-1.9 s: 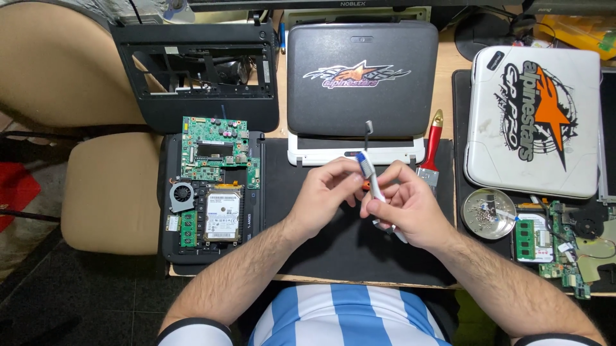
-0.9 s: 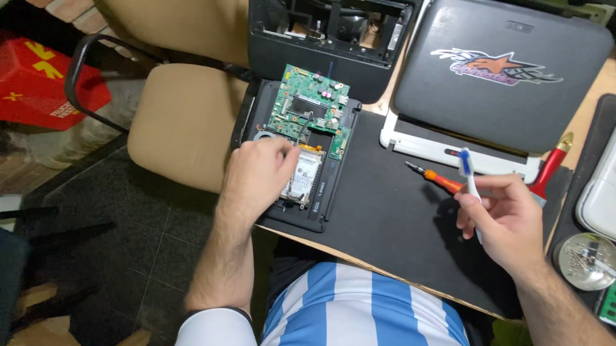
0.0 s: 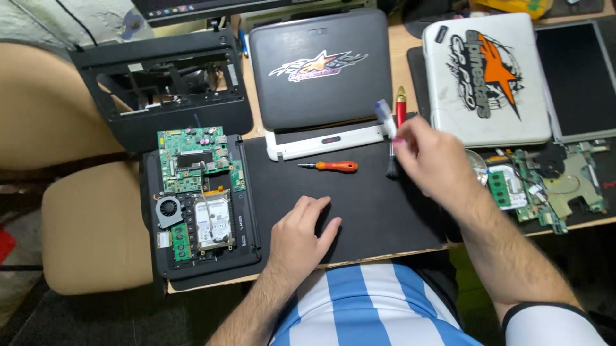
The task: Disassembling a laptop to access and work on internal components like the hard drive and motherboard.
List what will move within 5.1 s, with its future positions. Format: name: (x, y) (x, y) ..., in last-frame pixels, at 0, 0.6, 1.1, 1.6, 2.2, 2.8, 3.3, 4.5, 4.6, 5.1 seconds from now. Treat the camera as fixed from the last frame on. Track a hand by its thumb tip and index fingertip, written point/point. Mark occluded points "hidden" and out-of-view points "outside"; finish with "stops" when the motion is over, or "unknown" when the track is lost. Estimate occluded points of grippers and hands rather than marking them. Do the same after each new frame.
white and pink toothbrush: (395, 137) (415, 91) stops
orange screwdriver: (332, 166) (332, 166) (356, 186) (361, 185) (389, 172) (397, 177) (403, 180) stops
white laptop with Alpinestars sticker: (485, 80) (485, 80) (485, 80) (485, 80) (485, 80) (485, 80) (485, 80) (481, 77) (489, 73) (502, 108)
left hand: (336, 219)/(328, 202) (319, 179)/(325, 164) (343, 180)/(347, 178) (354, 178)/(355, 180) (370, 193)/(346, 201) (364, 201)/(350, 204) (362, 203)/(351, 205) (457, 75)/(425, 78) (451, 84)/(423, 74) (423, 119)/(415, 96)
right hand: (400, 145)/(399, 136) (388, 139)/(388, 129) (389, 175)/(391, 144) (366, 192)/(362, 171) (391, 186)/(388, 158) (387, 184)/(400, 153) (380, 170)/(400, 146) (519, 89)/(545, 70) (517, 95)/(542, 72) (581, 124)/(567, 81)

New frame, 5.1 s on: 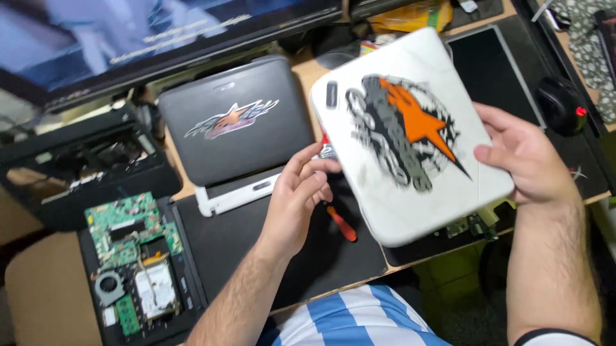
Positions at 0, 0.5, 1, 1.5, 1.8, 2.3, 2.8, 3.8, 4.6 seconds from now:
orange screwdriver: (339, 220) (337, 213) (335, 207) (356, 195) (363, 203) stops
white laptop with Alpinestars sticker: (412, 136) (292, 282) (265, 281) (283, 260) (282, 261) (284, 262) (283, 262) (276, 224) (283, 216)
left hand: (324, 174)/(322, 144) (213, 299)/(228, 268) (207, 323)/(210, 291) (242, 308)/(221, 270) (250, 325)/(211, 269) (240, 344)/(247, 284) outside/(240, 292) (156, 145)/(200, 177) (269, 209)/(257, 171)
right hand: (475, 151)/(463, 106) (344, 202)/(321, 198) (331, 214)/(331, 203) (348, 207)/(349, 198) (350, 260)/(350, 242) (349, 300)/(352, 259) (352, 301)/(363, 246) (353, 303)/(352, 240) (356, 305)/(337, 239)

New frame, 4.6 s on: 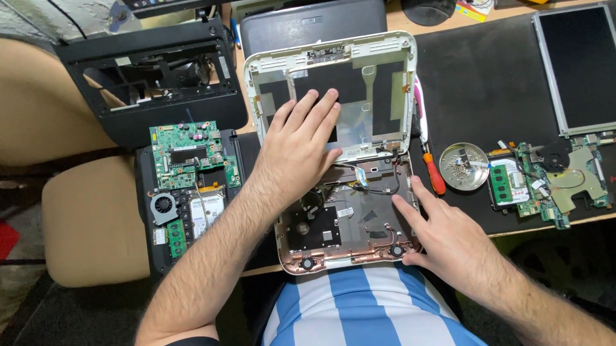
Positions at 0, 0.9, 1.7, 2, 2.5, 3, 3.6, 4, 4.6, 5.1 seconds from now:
white laptop with Alpinestars sticker: (342, 165) (348, 154) (345, 158) (335, 153) stops
green motherboard: (187, 154) (187, 154) (178, 150) (174, 149) (166, 161) (170, 161) (149, 146) (205, 171) (313, 234) (317, 217)
left hand: (337, 152)/(337, 106) (305, 263)/(288, 267) (202, 179)/(189, 163) (191, 171)/(186, 168) (213, 197)/(208, 195) (155, 179)/(141, 163) (127, 179)/(109, 154) (206, 214)/(176, 195) (297, 218)/(273, 186) (316, 257)/(296, 217)
right hand: (406, 264)/(396, 196) (407, 255)/(394, 194) (311, 251)/(295, 234) (278, 224)/(263, 213) (209, 160)/(188, 139) (216, 168)/(175, 135) (194, 153)/(141, 113) (241, 190)/(213, 123) (338, 242)/(328, 231) (333, 243)/(335, 225)

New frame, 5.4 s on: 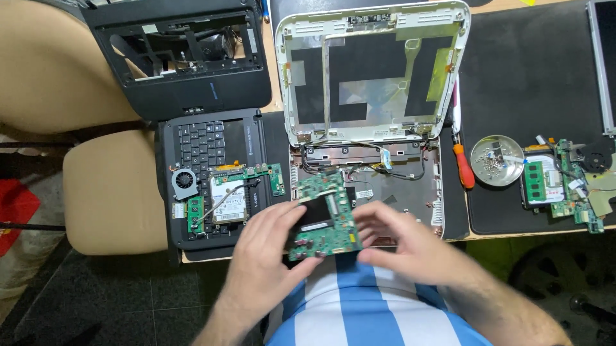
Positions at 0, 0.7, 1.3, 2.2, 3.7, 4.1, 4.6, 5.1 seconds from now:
green motherboard: (321, 216) (304, 233) (305, 230) (307, 227) (308, 223) (325, 213) (326, 209) (331, 207)
left hand: (323, 261)/(303, 207) (295, 277)/(292, 225) (296, 273)/(293, 223) (300, 270)/(297, 220) (301, 266)/(298, 218) (311, 248)/(314, 207) (313, 246)/(314, 203) (320, 243)/(318, 198)
right hand: (356, 257)/(345, 221) (366, 184)/(335, 172) (363, 186)/(347, 180) (356, 174)/(347, 174) (351, 168)/(343, 170) (344, 169)/(345, 168) stops

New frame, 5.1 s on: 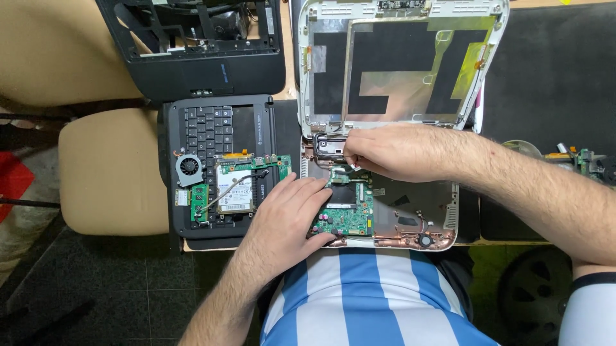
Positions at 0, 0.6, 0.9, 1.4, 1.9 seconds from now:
white laptop with Alpinestars sticker: (384, 127) (384, 127) (384, 127) (384, 127) (403, 143)
green motherboard: (343, 202) (343, 198) (344, 199) (346, 197) (356, 197)
left hand: (328, 237)/(331, 191) (333, 229)/(330, 185) (332, 226)/(325, 187) (344, 224)/(337, 202) (367, 226)/(352, 191)
right hand: (361, 161)/(360, 162) (359, 163)/(357, 162) (358, 168)/(349, 162) (393, 218)/(395, 209) (398, 254)/(418, 235)

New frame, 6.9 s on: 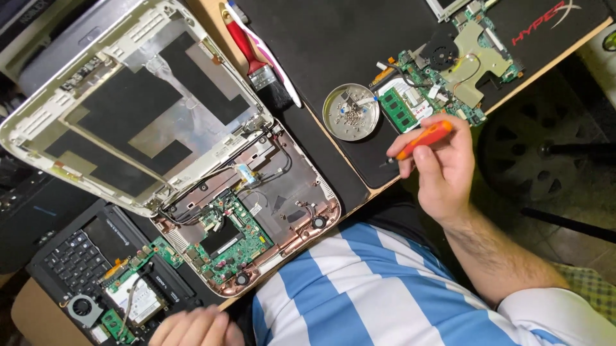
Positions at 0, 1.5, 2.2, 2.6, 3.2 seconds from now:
orange screwdriver: (420, 142) (408, 134) (391, 134) (396, 130) (288, 195)
left hand: (231, 324)/(224, 316) (238, 274)/(236, 270) (237, 274)/(235, 271) (233, 275)/(233, 271) (234, 258)/(220, 254)
right hand: (420, 145)/(426, 133) (389, 133)/(390, 136) (372, 133)/(385, 123) (378, 131)/(392, 119) (281, 201)/(289, 182)

